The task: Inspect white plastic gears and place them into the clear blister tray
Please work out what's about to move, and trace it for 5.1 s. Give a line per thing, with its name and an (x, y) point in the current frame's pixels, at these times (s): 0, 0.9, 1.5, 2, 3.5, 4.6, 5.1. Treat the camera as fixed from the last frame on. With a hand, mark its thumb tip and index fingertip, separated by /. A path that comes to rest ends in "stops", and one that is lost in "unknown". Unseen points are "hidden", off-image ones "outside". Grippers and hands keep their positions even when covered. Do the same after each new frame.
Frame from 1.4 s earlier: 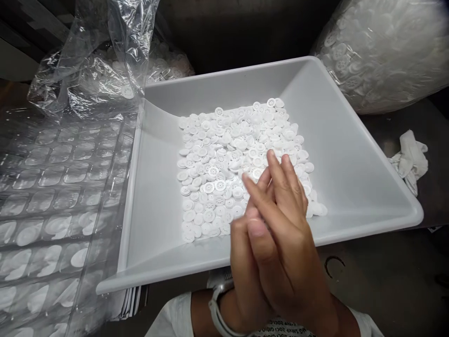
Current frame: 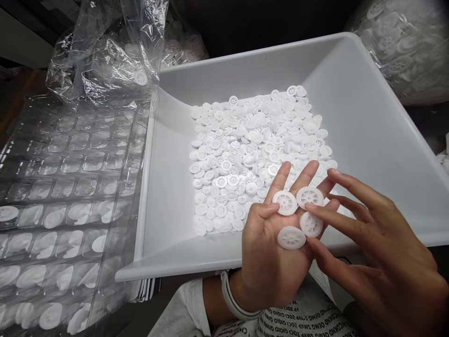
small bunch of white plastic gears: (299, 215) (295, 211) (297, 211) (301, 214) (51, 298) hidden hidden
left hand: (283, 199)/(289, 162) (278, 191)/(279, 164) (278, 186)/(283, 162) (281, 197)/(285, 159) outside/(32, 280) outside unknown
right hand: (313, 236)/(309, 211) (312, 243)/(303, 234) (306, 240)/(292, 230) (307, 248)/(293, 242) unknown

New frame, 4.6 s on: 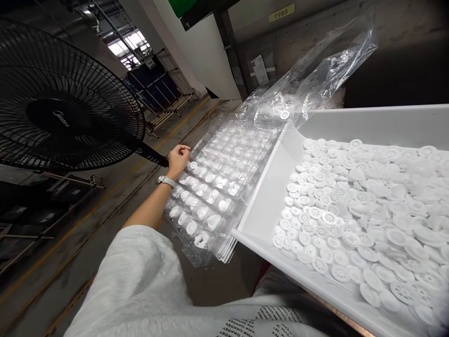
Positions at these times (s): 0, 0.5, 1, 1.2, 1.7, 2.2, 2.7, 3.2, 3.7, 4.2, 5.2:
handful of white plastic gears: hidden hidden (440, 299) outside (424, 273) (424, 273) (416, 269) (430, 280) (427, 277) (424, 272) (440, 277)

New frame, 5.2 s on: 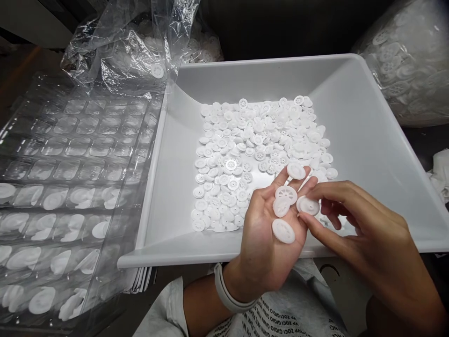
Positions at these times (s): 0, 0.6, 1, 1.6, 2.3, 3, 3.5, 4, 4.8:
handful of white plastic gears: (292, 202) (291, 201) (300, 196) (302, 200) (303, 200) (334, 191) (336, 205) (296, 213) (297, 217)
left hand: (279, 183)/(292, 166) (277, 184)/(293, 165) (290, 186)/(302, 165) (283, 186)/(304, 166) (293, 188)/(306, 164) (364, 222)/(358, 165) (274, 187)/(281, 186) (279, 181)/(305, 158) (286, 186)/(320, 164)
right hand: (306, 219)/(307, 203) (296, 246)/(284, 228) (311, 238)/(298, 221) (316, 247)/(300, 231) (321, 252)/(301, 238) unknown

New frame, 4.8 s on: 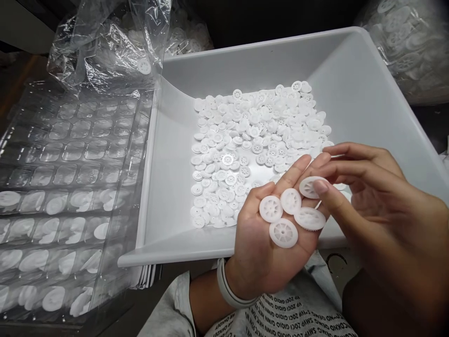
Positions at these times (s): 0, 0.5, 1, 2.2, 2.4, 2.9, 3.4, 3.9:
handful of white plastic gears: (291, 211) (292, 208) (297, 205) (335, 199) (339, 203) (359, 206) (303, 213) (301, 212)
left hand: (280, 179)/(314, 153) (274, 180)/(305, 155) (279, 178)/(313, 154) (322, 212)/(314, 160) (292, 188)/(332, 176) (286, 195)/(271, 176) (285, 181)/(310, 155) (289, 182)/(310, 151)
right hand: (316, 186)/(315, 176) (312, 231)/(308, 220) (313, 223)/(317, 177) unknown

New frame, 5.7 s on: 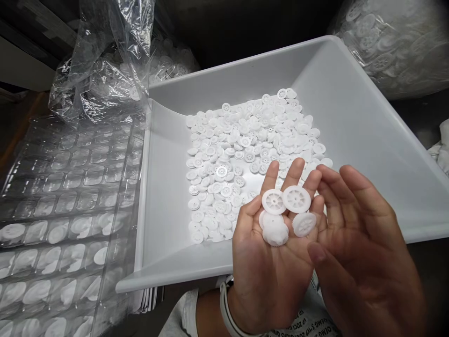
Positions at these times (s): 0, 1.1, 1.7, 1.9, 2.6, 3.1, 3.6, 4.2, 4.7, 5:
handful of white plastic gears: (288, 214) (291, 207) (294, 213) (292, 211) (290, 212) (295, 212) (299, 214) (296, 211) (301, 213) (300, 212)
left hand: (269, 193)/(276, 161) (281, 188)/(297, 187) (287, 195)/(307, 164) (284, 198)/(300, 164) (291, 205)/(299, 161) (298, 213)/(302, 165) (299, 210)/(300, 164) (296, 209)/(295, 164) (300, 213)/(299, 168) (300, 212)/(298, 169)

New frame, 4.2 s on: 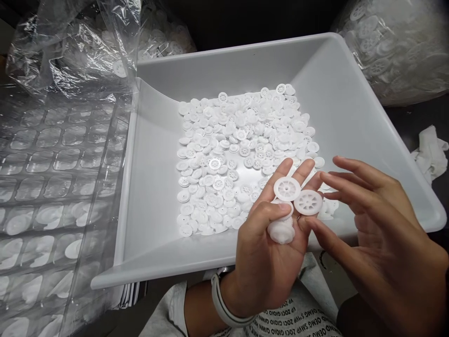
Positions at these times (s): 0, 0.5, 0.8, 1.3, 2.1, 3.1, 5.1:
handful of white plastic gears: (291, 206) (295, 208) (295, 206) (294, 207) (301, 213) stops
left hand: (292, 203)/(292, 159) (295, 207)/(295, 163) (296, 206)/(294, 165) (294, 204)/(291, 163) (309, 215)/(304, 167) (298, 204)/(295, 170) (287, 192)/(306, 166)
right hand: (314, 223)/(325, 181) (318, 206)/(315, 198) (329, 194)/(327, 178) (308, 212)/(318, 178) (318, 214)/(318, 198) (321, 219)/(317, 221) (339, 189)/(335, 180)

